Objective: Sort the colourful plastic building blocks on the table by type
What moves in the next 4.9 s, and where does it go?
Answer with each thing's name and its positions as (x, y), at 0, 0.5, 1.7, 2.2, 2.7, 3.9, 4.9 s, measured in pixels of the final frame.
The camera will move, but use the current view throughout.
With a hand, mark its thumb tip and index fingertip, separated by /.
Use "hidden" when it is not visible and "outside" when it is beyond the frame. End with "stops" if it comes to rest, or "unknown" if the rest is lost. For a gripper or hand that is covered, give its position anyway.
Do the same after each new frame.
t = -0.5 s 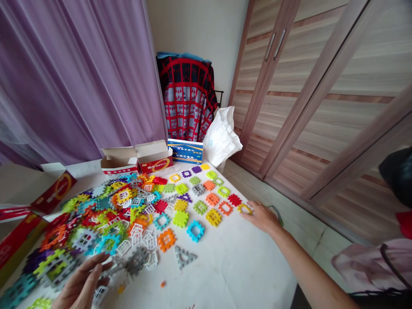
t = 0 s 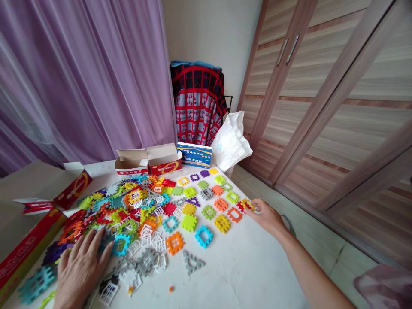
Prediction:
yellow ring block: (248, 205) (211, 179) stops
left hand: (112, 240)/(101, 229) (107, 244)/(102, 229) (107, 247)/(101, 226) (108, 246)/(102, 223) (108, 245)/(102, 225) (107, 248)/(103, 229) (108, 244)/(103, 231)
right hand: (245, 208)/(247, 204) (208, 181)/(213, 181) (217, 178)/(219, 174) (217, 175)/(218, 172) (211, 180)/(206, 177) (208, 185)/(200, 182) (199, 196)/(194, 196)

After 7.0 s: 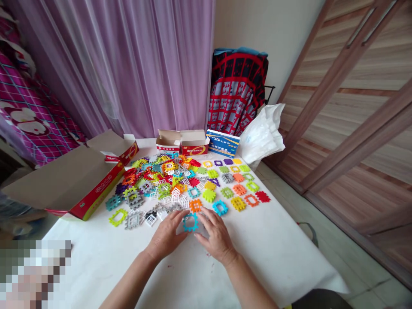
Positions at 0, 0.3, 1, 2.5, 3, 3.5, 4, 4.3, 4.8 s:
blue ring block: (190, 222) (193, 225) (222, 205) stops
teal four-hole block: (114, 203) (114, 203) (114, 203) (116, 205) (178, 212) (194, 213) (195, 209) (195, 199) (194, 193)
left hand: (187, 229)/(190, 212) (189, 231)/(193, 213) (157, 224)/(159, 208) (122, 205)/(111, 197) (174, 221)/(165, 198) (186, 219)/(183, 203) (188, 207)/(186, 214) (181, 201)/(182, 205) (150, 207)/(151, 203)
right hand: (197, 229)/(195, 211) (197, 231)/(193, 217) (228, 210)/(219, 196) (215, 222)/(209, 220) (198, 221)/(191, 207) (202, 219)/(197, 211) (199, 216)/(197, 207) (197, 205)/(198, 200) (192, 194)/(198, 194)

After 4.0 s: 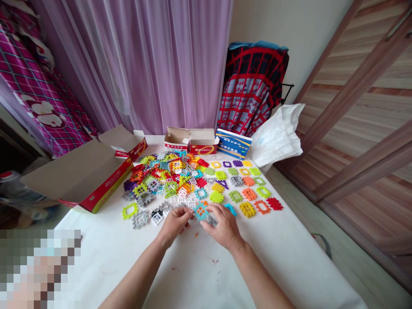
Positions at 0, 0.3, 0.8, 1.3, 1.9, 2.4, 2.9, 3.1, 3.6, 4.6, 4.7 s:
teal four-hole block: (202, 211) (202, 201) (201, 193) stops
left hand: (195, 209)/(193, 215) (188, 202)/(188, 205) (156, 206)/(157, 201) (156, 205)/(156, 200) (145, 201)/(146, 197) (160, 204)/(158, 194) (140, 196)/(144, 191) (139, 195)/(139, 190) (142, 191)/(144, 196) (177, 196)/(176, 205) (179, 197)/(178, 205)
right hand: (205, 218)/(204, 210) (204, 207)/(205, 201) (199, 195)/(205, 195) (199, 196)/(206, 195) (199, 197)/(201, 198) (191, 210)/(189, 212) (191, 211)/(189, 213) (191, 211)/(189, 213) (192, 211)/(190, 214) (181, 218)/(182, 201) (182, 218)/(182, 204)

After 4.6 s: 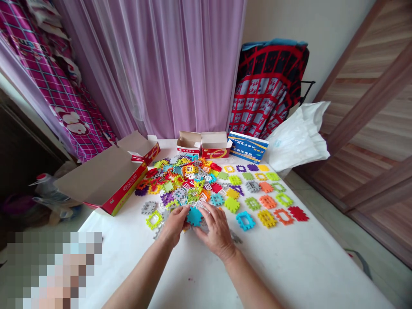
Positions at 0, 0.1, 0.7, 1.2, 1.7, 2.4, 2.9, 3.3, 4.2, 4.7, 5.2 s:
solid blue square block: (194, 216) (196, 217) (246, 213) (315, 233) (310, 231) stops
yellow ring block: (189, 170) (189, 170) (189, 170) (189, 170) (189, 170) (189, 169) (189, 173) (181, 210) (190, 219) (192, 220) (203, 211)
left hand: (192, 202)/(191, 211) (195, 203)/(193, 212) (180, 202)/(180, 198) (153, 202)/(152, 197) (151, 203)/(151, 199) (150, 197)/(150, 194) (151, 197)/(151, 192) (175, 205)/(177, 202) (183, 207)/(193, 207) (189, 216)/(188, 219) (198, 213)/(193, 222)
right hand: (196, 225)/(197, 207) (197, 225)/(197, 210) (244, 216)/(247, 207) (313, 237)/(318, 233) (310, 235)/(314, 232) (191, 174)/(193, 168) (189, 179)/(190, 168) (190, 218)/(177, 201) (197, 228)/(191, 208) (196, 231)/(193, 209) (204, 210)/(206, 222)

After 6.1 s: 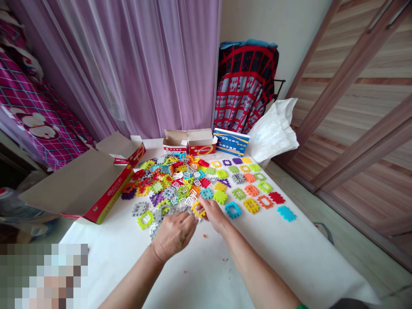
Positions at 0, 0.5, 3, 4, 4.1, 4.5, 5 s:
yellow ring block: (198, 209) (204, 207) (244, 167) stops
left hand: (194, 222)/(190, 228) (190, 208)/(190, 211) (160, 211)/(160, 203) (153, 198)/(154, 196) stops
right hand: (196, 197)/(197, 212) (202, 194)/(199, 200) (245, 168)/(248, 168) (169, 172)/(167, 163) (169, 173)/(166, 167) (178, 178)/(177, 178) (166, 184)/(166, 174)

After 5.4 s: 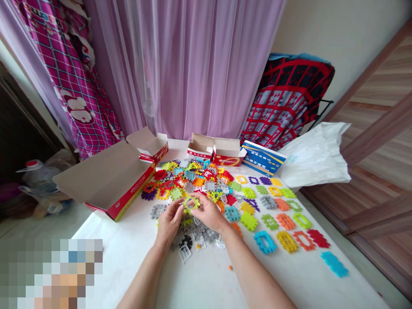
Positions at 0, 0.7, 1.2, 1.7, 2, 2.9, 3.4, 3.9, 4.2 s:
lime green ring block: (191, 203) (188, 207) (243, 195) (252, 205) (260, 211) (251, 192) (252, 207) (226, 215) (221, 217)
left hand: (184, 206)/(184, 202) (187, 209)/(183, 196) (185, 207)/(183, 197) (183, 207)/(180, 198) (178, 206)/(175, 198) (179, 207)/(176, 200) (184, 221)/(185, 211) (186, 218)/(189, 210) (185, 219)/(189, 211)
right hand: (190, 213)/(188, 196) (185, 220)/(187, 208) (239, 202)/(237, 187) (254, 211)/(250, 193) (258, 215)/(257, 199) (247, 192)/(254, 186) (252, 209)/(253, 199) (226, 220)/(224, 206) (223, 221)/(220, 209)

